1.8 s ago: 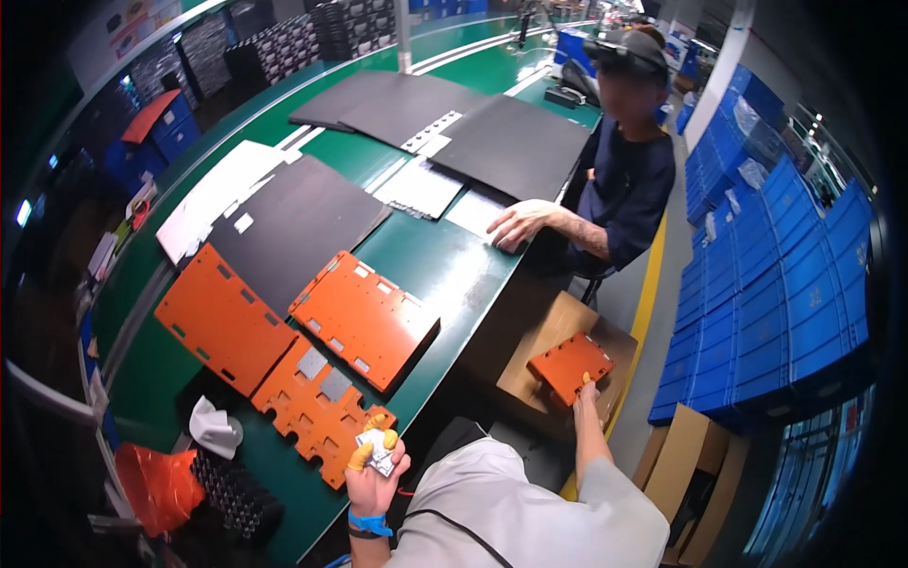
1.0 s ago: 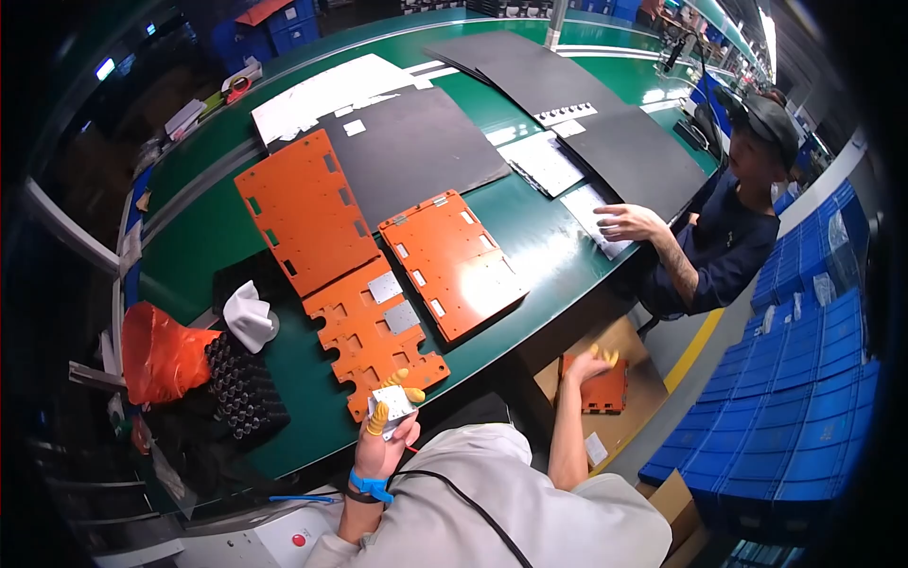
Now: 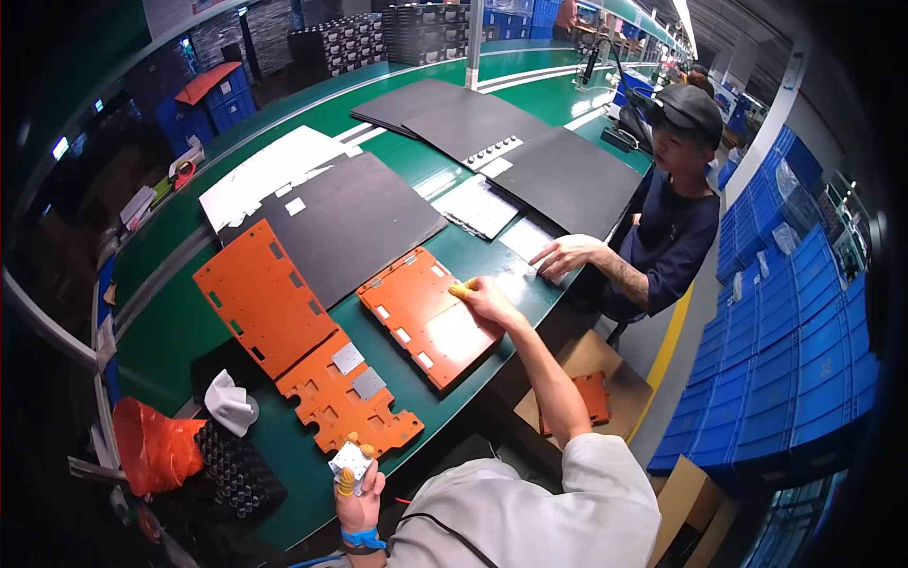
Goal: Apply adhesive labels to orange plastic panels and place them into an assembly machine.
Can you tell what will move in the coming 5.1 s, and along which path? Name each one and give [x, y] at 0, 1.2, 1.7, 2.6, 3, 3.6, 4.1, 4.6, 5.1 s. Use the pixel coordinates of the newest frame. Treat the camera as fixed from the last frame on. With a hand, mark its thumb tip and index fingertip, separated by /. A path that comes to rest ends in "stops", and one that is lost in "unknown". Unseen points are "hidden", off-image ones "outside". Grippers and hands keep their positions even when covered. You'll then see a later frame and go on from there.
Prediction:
closed orange fixture panel: [430, 315] [467, 275] stops
stack of small metal plates: [350, 464] [347, 479] [342, 490] [327, 483] [319, 478] [321, 484] [332, 480] stops
small metal plate: hidden hidden hidden hidden [304, 480] [311, 475] [328, 471] [325, 467] [338, 467]
small black round lens: hidden hidden hidden hidden [328, 461] [334, 467] [351, 468] [346, 464] [359, 466]
left hand: [340, 471]/[352, 441] [351, 484]/[352, 464] [346, 489]/[346, 481] [325, 488]/[326, 476] [338, 486]/[311, 454] [354, 472]/[306, 457] [361, 469]/[323, 450] [357, 469]/[321, 449] [368, 471]/[335, 449]
right hand: [450, 287]/[460, 301] [473, 305]/[467, 282] [290, 477]/[280, 466] [273, 492]/[275, 476] [338, 466]/[319, 454] [346, 470]/[330, 458] [366, 467]/[354, 452] [356, 471]/[348, 456] [372, 470]/[362, 455]

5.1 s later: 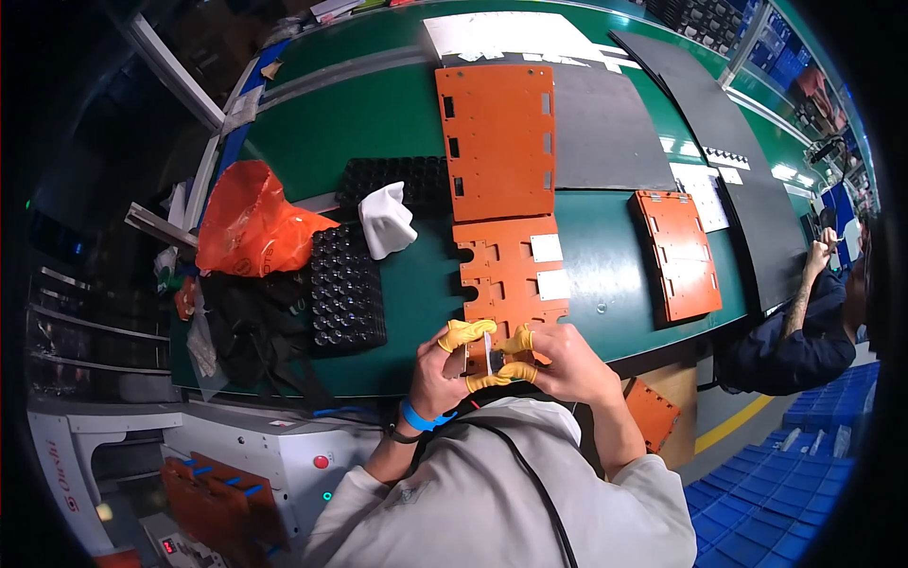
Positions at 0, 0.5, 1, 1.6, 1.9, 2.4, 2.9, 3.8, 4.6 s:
stack of small metal plates: [457, 362] [470, 354] [488, 349] [460, 357] [458, 359] [450, 360] [424, 357] [415, 372] [484, 316]
small metal plate: [488, 354] [503, 338] [564, 305] [556, 323] [555, 325] [556, 325] [557, 326] [561, 328] hidden
small black round lens: [497, 361] [507, 344] hidden hidden hidden hidden hidden hidden hidden
small black round lens: hidden hidden hidden hidden hidden hidden hidden [377, 310] [520, 311]
left hand: [499, 370]/[486, 330] [520, 355]/[488, 315] [521, 343]/[502, 304] [492, 346]/[477, 320] [489, 346]/[475, 323] [469, 340]/[468, 328] [438, 366]/[425, 327] [393, 360]/[424, 354] [474, 334]/[491, 282]
right hand: [508, 373]/[508, 352] [512, 364]/[520, 340] [567, 310]/[568, 301] [559, 321]/[572, 347] [559, 323]/[573, 345] [561, 324]/[569, 339] [493, 311]/[501, 298] [384, 325]/[393, 299] [527, 326]/[525, 292]

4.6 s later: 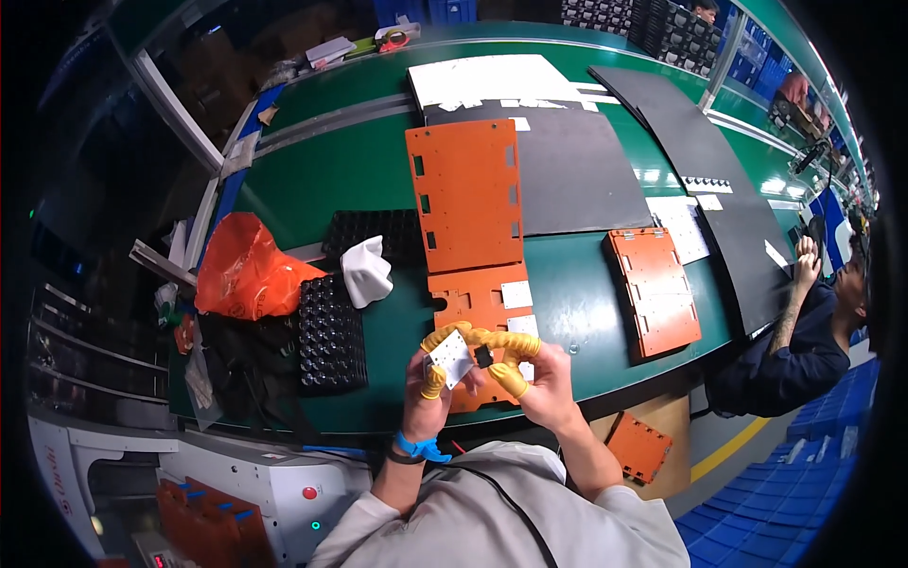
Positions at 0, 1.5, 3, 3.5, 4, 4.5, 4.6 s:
stack of small metal plates: [450, 361] [468, 398] hidden hidden hidden hidden hidden
small metal plate: [451, 358] [480, 386] [421, 336] [422, 307] [434, 304] [444, 303] [443, 303]
small black round lens: [484, 356] [475, 379] hidden hidden hidden hidden hidden
left hand: [438, 377]/[459, 329] [466, 390]/[479, 361] [404, 335]/[400, 335] [405, 303]/[399, 306] [420, 302]/[411, 307] [431, 305]/[422, 301] [435, 304]/[423, 302]
right hand: [491, 370]/[488, 339] [489, 390]/[481, 367] [524, 372]/[521, 362] [575, 367]/[550, 382] [569, 364]/[564, 376] [559, 367]/[556, 371] [559, 367]/[555, 371]

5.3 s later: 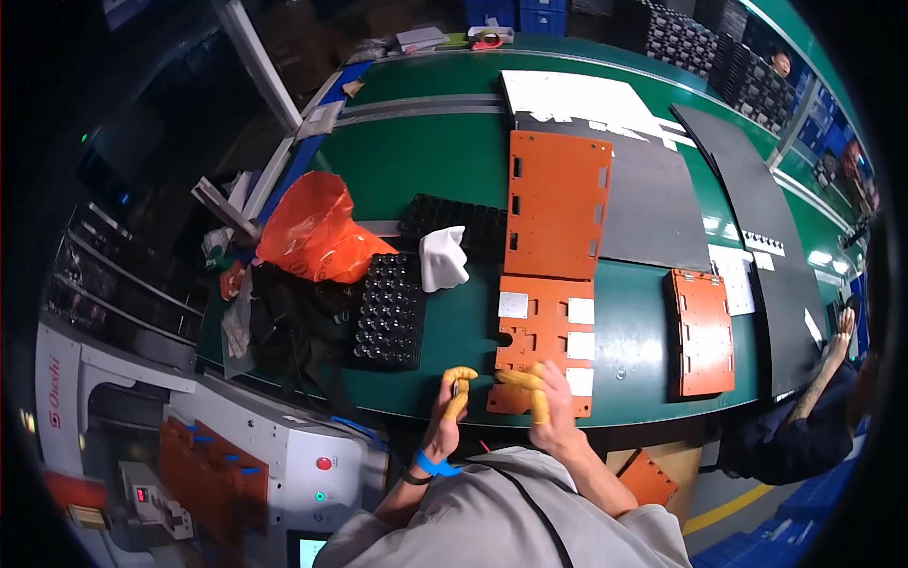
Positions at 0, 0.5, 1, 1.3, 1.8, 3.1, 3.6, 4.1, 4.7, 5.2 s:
stack of small metal plates: [455, 390] [433, 410] [440, 408] [466, 389] [494, 385] [478, 393] [476, 392] [480, 397] hidden hidden
small metal plate: hidden hidden hidden hidden [506, 376] [506, 372] [507, 380] [522, 389] [490, 339] [511, 338]
small black round lens: hidden hidden hidden [476, 347] [512, 378] [505, 377] [498, 377] hidden hidden hidden
left hand: [462, 386]/[472, 376] [424, 404]/[431, 386] [425, 390]/[449, 391] [450, 378]/[475, 373] [481, 381]/[499, 358] [512, 394]/[497, 353] [493, 388]/[499, 367] [513, 403]/[511, 374] [485, 343]/[471, 341] [506, 338]/[489, 338]
right hand: [523, 388]/[510, 375] [396, 329]/[405, 322] [399, 327]/[406, 314] [474, 363]/[486, 339] [517, 388]/[520, 374] [510, 385]/[511, 376] [509, 407]/[514, 372] [523, 401]/[526, 378] [550, 373]/[553, 353] [551, 374]/[552, 356]

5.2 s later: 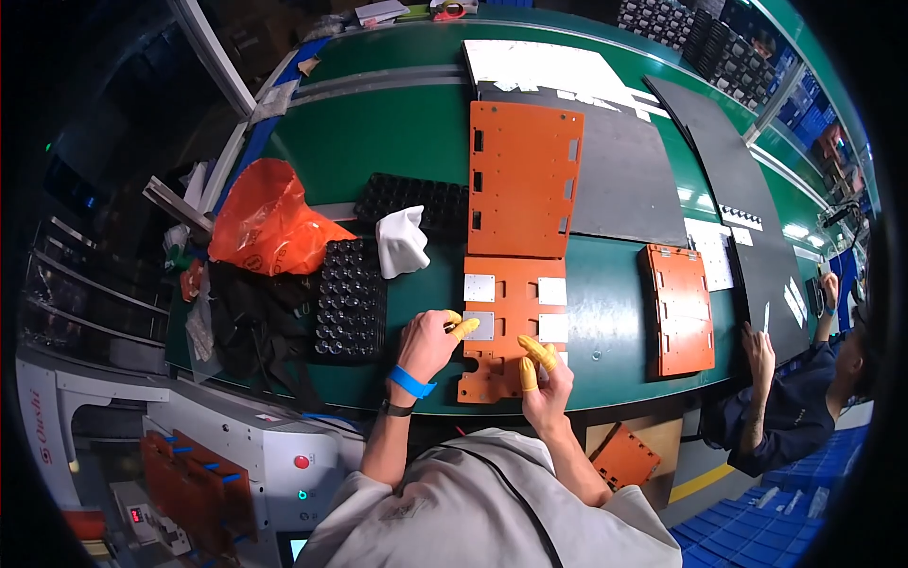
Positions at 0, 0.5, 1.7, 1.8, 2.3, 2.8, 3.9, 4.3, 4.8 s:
small metal plate: hidden hidden hidden hidden [461, 373] [458, 363] [465, 367] [471, 367] [487, 360]
small black round lens: hidden hidden [391, 322] [432, 341] [483, 370] [486, 364] [476, 367] [478, 369] [496, 363]
left hand: [474, 322]/[457, 322] [473, 324]/[458, 324] [465, 330]/[450, 323] [459, 333]/[447, 323] [398, 342]/[465, 325] [440, 351]/[466, 323] [447, 359]/[468, 329] [460, 362]/[476, 329] [457, 360]/[489, 325]
right hand: [524, 359]/[524, 340] [478, 367]/[475, 343] [395, 339]/[402, 317] [435, 356]/[437, 334] [489, 378]/[487, 361] [491, 371]/[487, 355] [484, 380]/[485, 361] [484, 382]/[483, 362] [497, 373]/[498, 348]

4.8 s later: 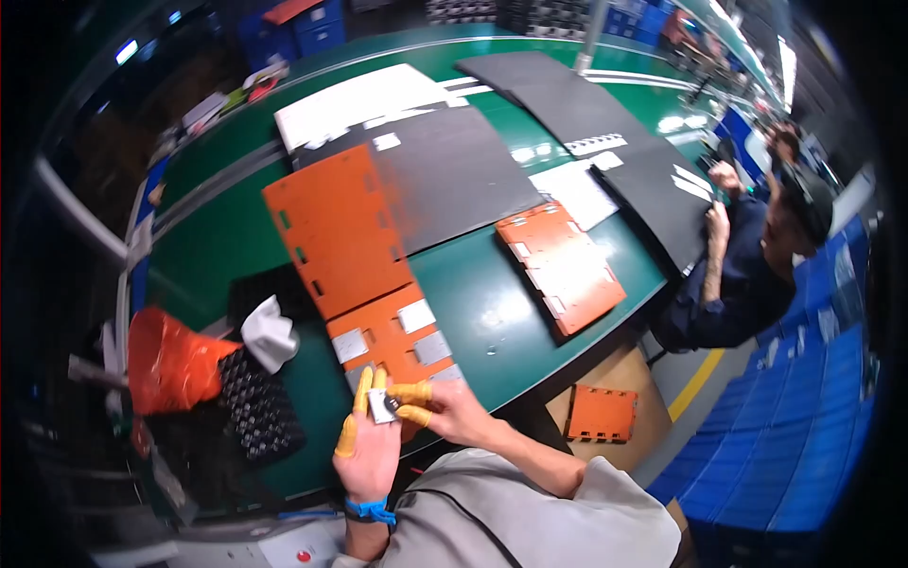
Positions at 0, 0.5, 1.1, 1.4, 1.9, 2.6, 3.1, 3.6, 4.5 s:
hinged orange fixture with pockets: [369, 301] [369, 301] [369, 301] [369, 301] [369, 301] [369, 301] [369, 301] [369, 301] [383, 332]
small metal plate: [383, 406] [370, 407] [375, 391] [391, 382] [379, 395] [348, 415] [385, 408] stops
left hand: [347, 421]/[372, 374] [330, 429]/[360, 378] [339, 441]/[366, 381] [362, 441]/[375, 381] [369, 420]/[381, 402] [336, 411]/[338, 418] [373, 407]/[365, 420] [375, 409]/[367, 423] [391, 428]/[370, 427]
right hand: [400, 413]/[391, 390] [388, 426]/[390, 408] [388, 404]/[381, 375] [397, 392]/[396, 368] [388, 405]/[386, 386] [393, 448]/[380, 420] [425, 419]/[414, 393] [425, 411]/[413, 388] [396, 257]/[396, 248]

